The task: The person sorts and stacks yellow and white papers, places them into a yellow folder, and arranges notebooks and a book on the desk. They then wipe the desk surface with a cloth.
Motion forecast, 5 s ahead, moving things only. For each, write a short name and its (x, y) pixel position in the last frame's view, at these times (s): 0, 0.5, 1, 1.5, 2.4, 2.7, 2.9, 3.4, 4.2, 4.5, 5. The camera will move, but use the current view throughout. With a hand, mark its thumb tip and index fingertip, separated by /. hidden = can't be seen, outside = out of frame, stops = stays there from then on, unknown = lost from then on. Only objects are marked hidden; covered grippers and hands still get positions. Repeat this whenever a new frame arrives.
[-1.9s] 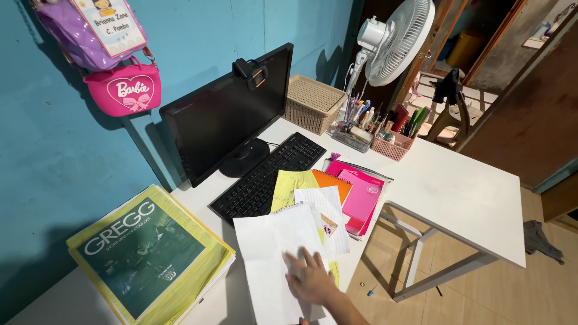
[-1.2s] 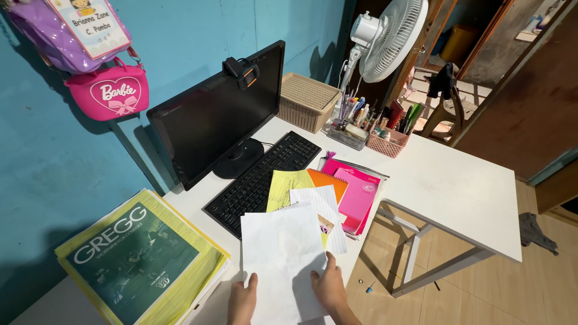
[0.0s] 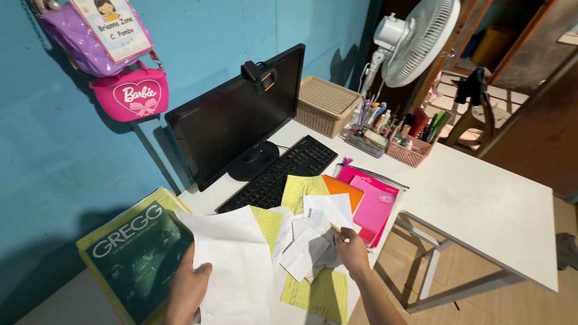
blank white paper sheets: (233, 266) (214, 255) (218, 248) (217, 249) (297, 204) (302, 204) (303, 222) (298, 211) stops
creased yellow lined sheet: (302, 190) (302, 190) (288, 190) (256, 201) (367, 161) (388, 178) (369, 192) (299, 225) (250, 295) (231, 287) (270, 263)
white lined note sheet: (330, 212) (322, 212) (304, 233) (299, 257) hidden hidden hidden hidden hidden hidden hidden
left hand: (208, 266)/(196, 244) (181, 248)/(169, 223) (187, 243)/(168, 221) (184, 250)/(164, 227) (271, 185)/(264, 166) (280, 205)/(268, 192) (290, 218)/(267, 200) (264, 239)/(265, 235) (221, 225)/(222, 221) (170, 225)/(172, 227) (162, 254)/(144, 249)
right hand: (339, 238)/(343, 230) (324, 232)/(329, 219) (317, 224)/(320, 217) (285, 219)/(290, 214) (370, 185)/(367, 189) (399, 193)/(392, 196) (382, 198)/(375, 202) (350, 219)/(344, 223) (291, 271)/(294, 268) (316, 251)/(318, 259) (340, 260)/(339, 265)

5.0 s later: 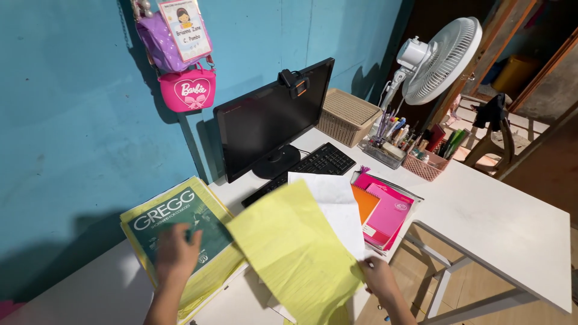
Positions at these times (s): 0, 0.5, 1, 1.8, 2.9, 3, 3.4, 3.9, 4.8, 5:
creased yellow lined sheet: (296, 253) (306, 264) (351, 256) (331, 240) (196, 241) (196, 242) (195, 246) (189, 238) stops
green Gregg book: (179, 230) (186, 234) (190, 219) (283, 212) (282, 206) stops
left hand: (202, 232)/(187, 226) (193, 257)/(150, 265) (194, 232)/(173, 227) (279, 227)/(269, 226) (179, 274)/(159, 263) (179, 277)/(162, 269) (172, 274)/(160, 274) (176, 238)/(156, 230) (190, 207)/(179, 196) (190, 206)/(179, 193)
right hand: (359, 260)/(358, 265) (364, 268)/(361, 275) (399, 227)/(389, 219) (377, 221)/(369, 210) (255, 246)/(246, 231) (258, 245)/(247, 231) (255, 240)/(244, 228) (211, 247)/(215, 221) (200, 260)/(196, 235) (203, 258)/(208, 236)

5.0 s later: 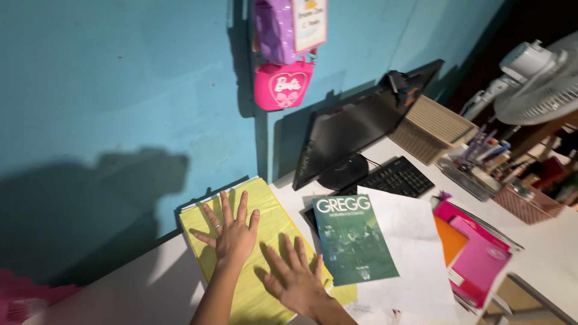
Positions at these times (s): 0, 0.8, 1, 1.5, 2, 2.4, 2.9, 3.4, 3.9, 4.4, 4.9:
blank white paper sheets: (414, 248) (414, 248) (427, 244) (431, 236) (534, 240) outside outside outside (380, 324) stops
stack of yellow lined papers: (251, 251) (251, 251) (251, 251) (251, 251) (251, 251) (251, 251) (251, 251) (251, 251) (251, 251) (260, 258) (274, 260)
left hand: (256, 211)/(243, 193) (340, 303)/(342, 285) (349, 290)/(348, 264) (361, 301)/(354, 273) (357, 258)/(369, 261) (346, 243)/(353, 248) (365, 296)/(350, 261) (278, 270)/(270, 257) (251, 275)/(219, 264) (249, 274)/(217, 257) (255, 281)/(242, 257)
right hand: (269, 278)/(272, 248) (413, 300)/(406, 300) (413, 283)/(408, 283) (424, 264)/(421, 270) (510, 238)/(499, 229) outside (434, 302)/(426, 295) (408, 308)/(405, 303) (338, 260)/(349, 239) (310, 246)/(320, 234) (314, 247)/(319, 240)

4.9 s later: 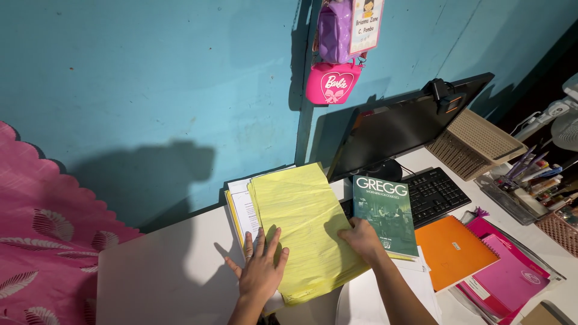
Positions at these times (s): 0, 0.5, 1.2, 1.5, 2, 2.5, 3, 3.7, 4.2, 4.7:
blank white paper sheets: (384, 293) (384, 293) (389, 302) (373, 273) (286, 231) (284, 227) (282, 231) (299, 176) (298, 191) (295, 191)
stack of yellow lined papers: (305, 230) (384, 224) (411, 223) stops
stack of printed white papers: (242, 209) (242, 209) (242, 209) (242, 209) (242, 209) (242, 209) (268, 173) (278, 128) (276, 153) (273, 151)
left hand: (285, 249)/(275, 229) (282, 248)/(259, 234) (344, 304)/(340, 297) (289, 256)/(288, 253) (239, 226)/(235, 225) (245, 232)/(232, 233) (240, 236)/(237, 236) (271, 201)/(264, 188) (272, 212)/(263, 208) (270, 214)/(265, 212)
right hand: (339, 233)/(344, 228) (426, 249)/(424, 244) (433, 256)/(432, 260) (444, 254)/(451, 249) (334, 228)/(334, 221) (313, 228)/(323, 215) (305, 229)/(313, 219) (324, 189)/(324, 193) (317, 203)/(316, 205) (316, 204)/(317, 207)

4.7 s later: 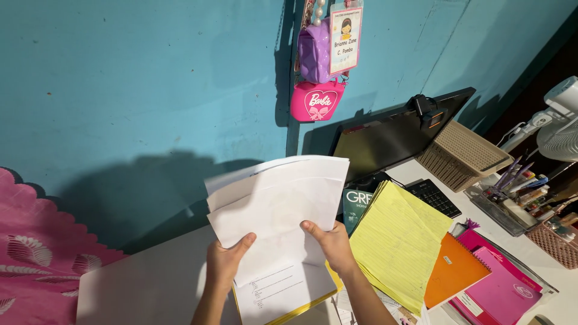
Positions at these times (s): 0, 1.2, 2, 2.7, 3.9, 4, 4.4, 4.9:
blank white paper sheets: (278, 212) (267, 244) (270, 252) (269, 254) (281, 235) stops
stack of yellow lined papers: (400, 244) (400, 244) (400, 244) (400, 244) (405, 229) (405, 228) (424, 217) (406, 272)
stack of printed white papers: (248, 176) (238, 182) (240, 194) hidden hidden hidden hidden hidden
left hand: (255, 235)/(250, 233) (242, 237)/(239, 243) (235, 247)/(217, 246) (240, 272)/(225, 270) (370, 272)/(373, 260) (370, 270)/(373, 258) (347, 210)/(343, 209) (372, 258)/(369, 248)
right hand: (303, 223)/(305, 224) (291, 222)/(308, 220) (313, 246)/(320, 238) (309, 250)/(324, 240) (380, 299)/(389, 259) (382, 294)/(389, 257) (425, 264)/(413, 248) outside

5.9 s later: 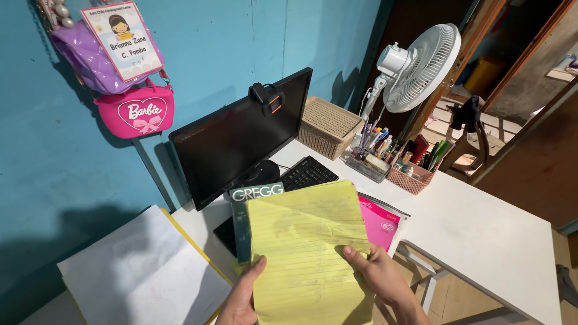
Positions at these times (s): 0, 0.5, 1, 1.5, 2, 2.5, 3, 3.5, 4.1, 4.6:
stack of yellow lined papers: (310, 253) (294, 260) (174, 295) (150, 296) stops
white lined note sheet: hidden hidden hidden (293, 289) (293, 289) (293, 289) (293, 289) (320, 297) (311, 269) (331, 253)
left hand: (262, 257)/(268, 259) (258, 275)/(255, 258) (139, 310)/(135, 290) (112, 292)/(107, 283) (100, 295)/(75, 304) (115, 322)/outside (137, 315)/(102, 312) outside/(259, 319) outside/(258, 320) outside
right hand: (344, 247)/(337, 255) (331, 248)/(323, 247) (217, 264)/(222, 248) (211, 273)/(213, 259) (219, 267)/(221, 255) (210, 270)/(220, 258) (238, 257)/(244, 250) (336, 284)/(342, 276) (323, 279)/(326, 272) (322, 322)/(336, 304)

